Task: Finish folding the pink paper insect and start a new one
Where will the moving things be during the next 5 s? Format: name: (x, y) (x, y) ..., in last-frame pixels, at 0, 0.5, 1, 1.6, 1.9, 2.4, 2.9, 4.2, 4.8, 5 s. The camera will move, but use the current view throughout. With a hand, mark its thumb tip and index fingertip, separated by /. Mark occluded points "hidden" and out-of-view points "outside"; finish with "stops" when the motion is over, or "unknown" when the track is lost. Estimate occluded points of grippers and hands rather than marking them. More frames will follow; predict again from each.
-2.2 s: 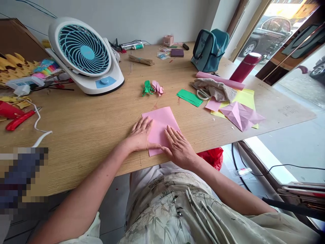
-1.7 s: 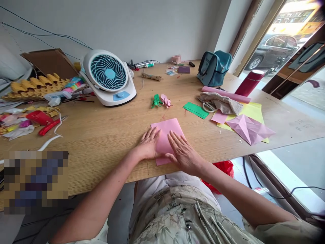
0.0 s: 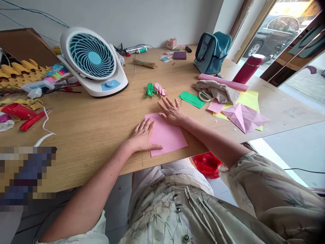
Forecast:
white-handled scissors: (205, 96) (205, 96) (205, 96) (205, 96) (205, 96) (207, 87) (219, 166) (210, 169) stops
left hand: (162, 147)/(154, 122) (161, 147)/(154, 121) (162, 147)/(154, 122) (160, 146)/(153, 122) (159, 136)/(154, 122) (178, 131)/(169, 118) (177, 134)/(168, 122) stops
right hand: (158, 114)/(158, 102) (171, 137)/(164, 121) (166, 145)/(161, 128) (195, 116)/(190, 114) (202, 94)/(206, 94) (207, 91)/(208, 94) (227, 162)/(213, 177) (216, 163)/(206, 184) stops

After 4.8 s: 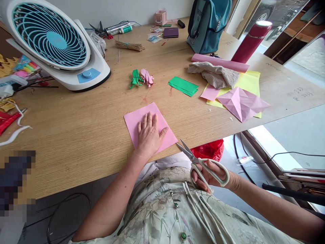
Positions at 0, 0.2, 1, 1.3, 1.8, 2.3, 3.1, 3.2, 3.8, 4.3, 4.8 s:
pink paper sheet: (149, 128) (149, 128) (160, 132) (160, 132) (160, 132) (161, 134) (162, 136) (162, 136) hidden hidden (166, 144)
left hand: (167, 127)/(155, 115) (167, 128)/(155, 115) (178, 136)/(167, 120) unknown
right hand: (206, 158)/(195, 181) (206, 158)/(195, 179) (210, 162)/(195, 179) (208, 165)/(196, 180) (207, 165)/(196, 181) (205, 162)/(194, 177) (203, 162)/(191, 176) (201, 161)/(190, 175) (202, 161)/(190, 176) (203, 162)/(190, 176) (202, 166)/(190, 180)

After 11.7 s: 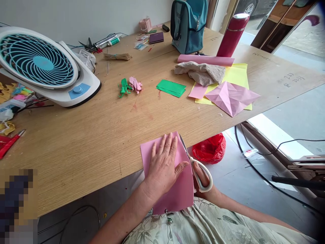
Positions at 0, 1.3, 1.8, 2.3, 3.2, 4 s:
pink paper sheet: (167, 172) hidden hidden (169, 172) (133, 134) (136, 133)
white-handled scissors: (193, 163) (195, 162) hidden hidden (247, 65) (229, 77)

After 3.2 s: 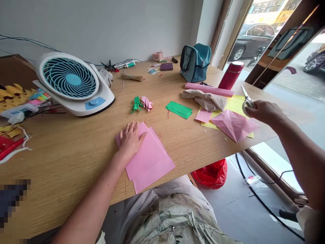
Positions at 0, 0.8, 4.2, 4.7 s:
pink paper sheet: (140, 149) (143, 148) (118, 134) (124, 140)
pink paper sheet: (154, 171) (157, 169) (144, 165) (160, 157)
white-handled scissors: (248, 101) (237, 108) stops
left hand: (143, 132)/(138, 123) (132, 141)/(124, 134) (92, 126)/(86, 129) unknown
right hand: (240, 108)/(251, 114) (189, 133)/(187, 129) (161, 199)/(152, 170) (181, 162)/(169, 159)

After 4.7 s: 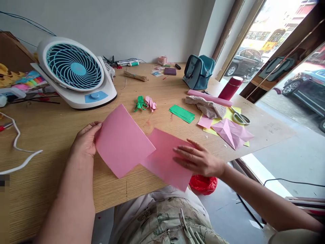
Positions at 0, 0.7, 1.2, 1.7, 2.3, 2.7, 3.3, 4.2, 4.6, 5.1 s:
pink paper sheet: (127, 139) (135, 150) (137, 153) (140, 149) (148, 144) (148, 141) (157, 139) (160, 142) stops
pink paper sheet: (168, 158) (180, 105) stops
right hand: (186, 165)/(175, 160) (192, 112)/(189, 106) (192, 112)/(194, 114) (174, 122)/(174, 123) (157, 133)/(157, 128) (161, 129)/(161, 121) (166, 125)/(165, 126) (180, 140)/(173, 136) (181, 153)/(174, 151) (180, 144)/(182, 149)

